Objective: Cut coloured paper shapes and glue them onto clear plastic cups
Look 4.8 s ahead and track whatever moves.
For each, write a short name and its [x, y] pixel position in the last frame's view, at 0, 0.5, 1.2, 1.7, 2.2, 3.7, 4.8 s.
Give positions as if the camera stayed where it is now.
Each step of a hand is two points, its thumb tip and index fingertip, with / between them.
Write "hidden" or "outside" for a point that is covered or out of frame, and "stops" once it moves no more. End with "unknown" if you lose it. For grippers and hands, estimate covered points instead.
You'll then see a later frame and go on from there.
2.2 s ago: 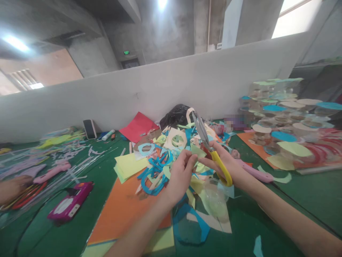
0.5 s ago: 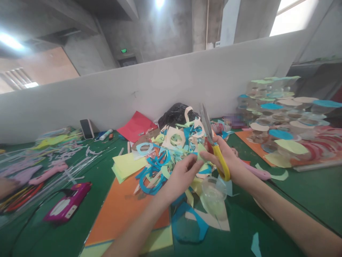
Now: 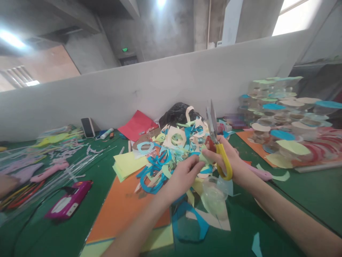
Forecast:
scissors with yellow and red handles: [216, 142] [211, 144] [225, 135] [212, 145] [210, 147] hidden [206, 160]
light green paper cut-out: [204, 157] [196, 148] [199, 151] [204, 153] [203, 155] [173, 140] [179, 140]
left hand: [205, 162]/[198, 171] [200, 156]/[197, 163] [203, 160]/[200, 160] [206, 163]/[201, 166] [204, 160]/[202, 170] [182, 145]/[178, 150] [186, 148]/[185, 153]
right hand: [200, 150]/[212, 144] [197, 157]/[208, 148] [209, 145]/[219, 141] [202, 155]/[213, 145] [199, 158]/[210, 149] unknown

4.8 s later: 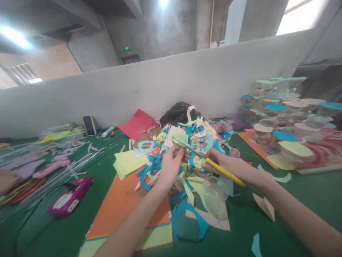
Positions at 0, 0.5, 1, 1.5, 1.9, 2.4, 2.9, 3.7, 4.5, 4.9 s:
scissors with yellow and red handles: [206, 159] [205, 159] [204, 159] [204, 159] [204, 160] [204, 159] [205, 161] [204, 160] [204, 160] [210, 152]
light green paper cut-out: [180, 139] [181, 139] [181, 140] [181, 140] [181, 140] [183, 141] [186, 144] [185, 144] [187, 147] [179, 149]
right hand: [198, 168]/[213, 164] [196, 167]/[213, 165] [196, 166]/[210, 165] [197, 167]/[208, 165] [197, 167]/[210, 165] [196, 166]/[211, 165] [200, 168]/[213, 168] [196, 166]/[212, 166] [197, 168]/[211, 166] [201, 156]/[216, 159]

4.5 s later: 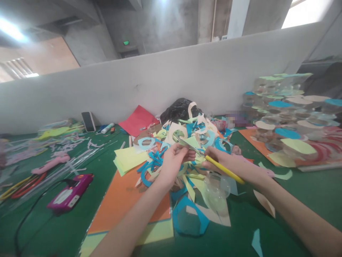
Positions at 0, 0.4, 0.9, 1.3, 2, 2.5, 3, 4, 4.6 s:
scissors with yellow and red handles: [206, 157] [212, 148] [226, 141] [226, 141] [207, 150] [220, 160] stops
light green paper cut-out: [188, 143] [180, 145] [182, 133] [202, 143] [183, 141] [190, 145] [195, 144] [195, 148] [198, 150]
left hand: [193, 145]/[189, 149] [186, 142]/[183, 149] [181, 133]/[179, 128] [202, 146]/[203, 147] [183, 141]/[181, 142] [190, 144]/[185, 146] [197, 148]/[192, 145] [196, 148]/[189, 155] [193, 144]/[192, 150]
right hand: [199, 164]/[213, 163] [202, 153]/[217, 156] [217, 142]/[228, 145] [217, 141]/[228, 142] [206, 155]/[205, 149] [199, 153]/[197, 147] [201, 150]/[200, 153] [199, 155]/[197, 149] [204, 148]/[207, 154]

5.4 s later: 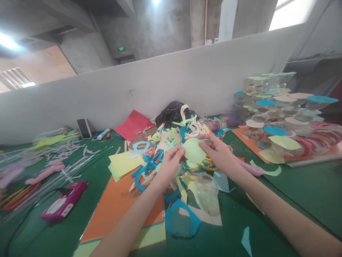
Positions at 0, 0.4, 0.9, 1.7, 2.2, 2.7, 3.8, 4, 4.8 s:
light green paper cut-out: [194, 150] [195, 154] [193, 149] [180, 143] [193, 150] [205, 161] [207, 183] [207, 183] [199, 183]
left hand: [184, 148]/[186, 156] [184, 150]/[182, 160] [183, 146]/[179, 160] [170, 141]/[170, 155] [183, 149]/[181, 160] [190, 158]/[183, 173] [193, 175]/[183, 187] [193, 175]/[183, 187] [166, 179]/[157, 204]
right hand: [198, 142]/[197, 141] [199, 142]/[198, 143] [203, 139]/[201, 139] [206, 138]/[208, 145] [199, 146]/[213, 158] [214, 151]/[231, 168] [215, 175]/[229, 195] [215, 175]/[229, 195] [193, 213]/[193, 180]

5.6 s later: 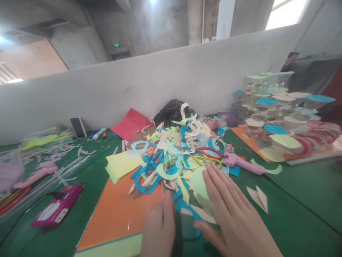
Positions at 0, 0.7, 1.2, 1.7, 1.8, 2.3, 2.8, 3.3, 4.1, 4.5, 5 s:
left hand: [172, 193]/[172, 221] [172, 195]/[172, 225] [171, 194]/[168, 226] [172, 198]/[173, 228] [172, 197]/[173, 228] [176, 201]/[177, 231] stops
right hand: [195, 216]/[201, 176] [187, 211]/[193, 175] [191, 209]/[196, 176] [191, 204]/[195, 176] [192, 202]/[194, 175] [194, 201]/[193, 178] [194, 199]/[193, 178] [194, 200]/[192, 178] [196, 199]/[194, 178] stops

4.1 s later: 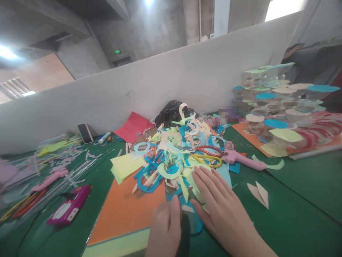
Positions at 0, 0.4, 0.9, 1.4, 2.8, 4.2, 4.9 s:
light green paper cut-out: [201, 183] [201, 183] [201, 183] [201, 183] [202, 182] [201, 175] hidden
left hand: [175, 197]/[176, 227] [175, 197]/[177, 226] [175, 197]/[176, 225] [175, 197]/[176, 225] [173, 196]/[175, 226] [207, 193]/[205, 174] unknown
right hand: [193, 196]/[191, 175] [194, 195]/[192, 176] [195, 194]/[192, 176] [194, 196]/[193, 176] [216, 194]/[207, 195] [212, 150]/[207, 152] [209, 156]/[207, 154]

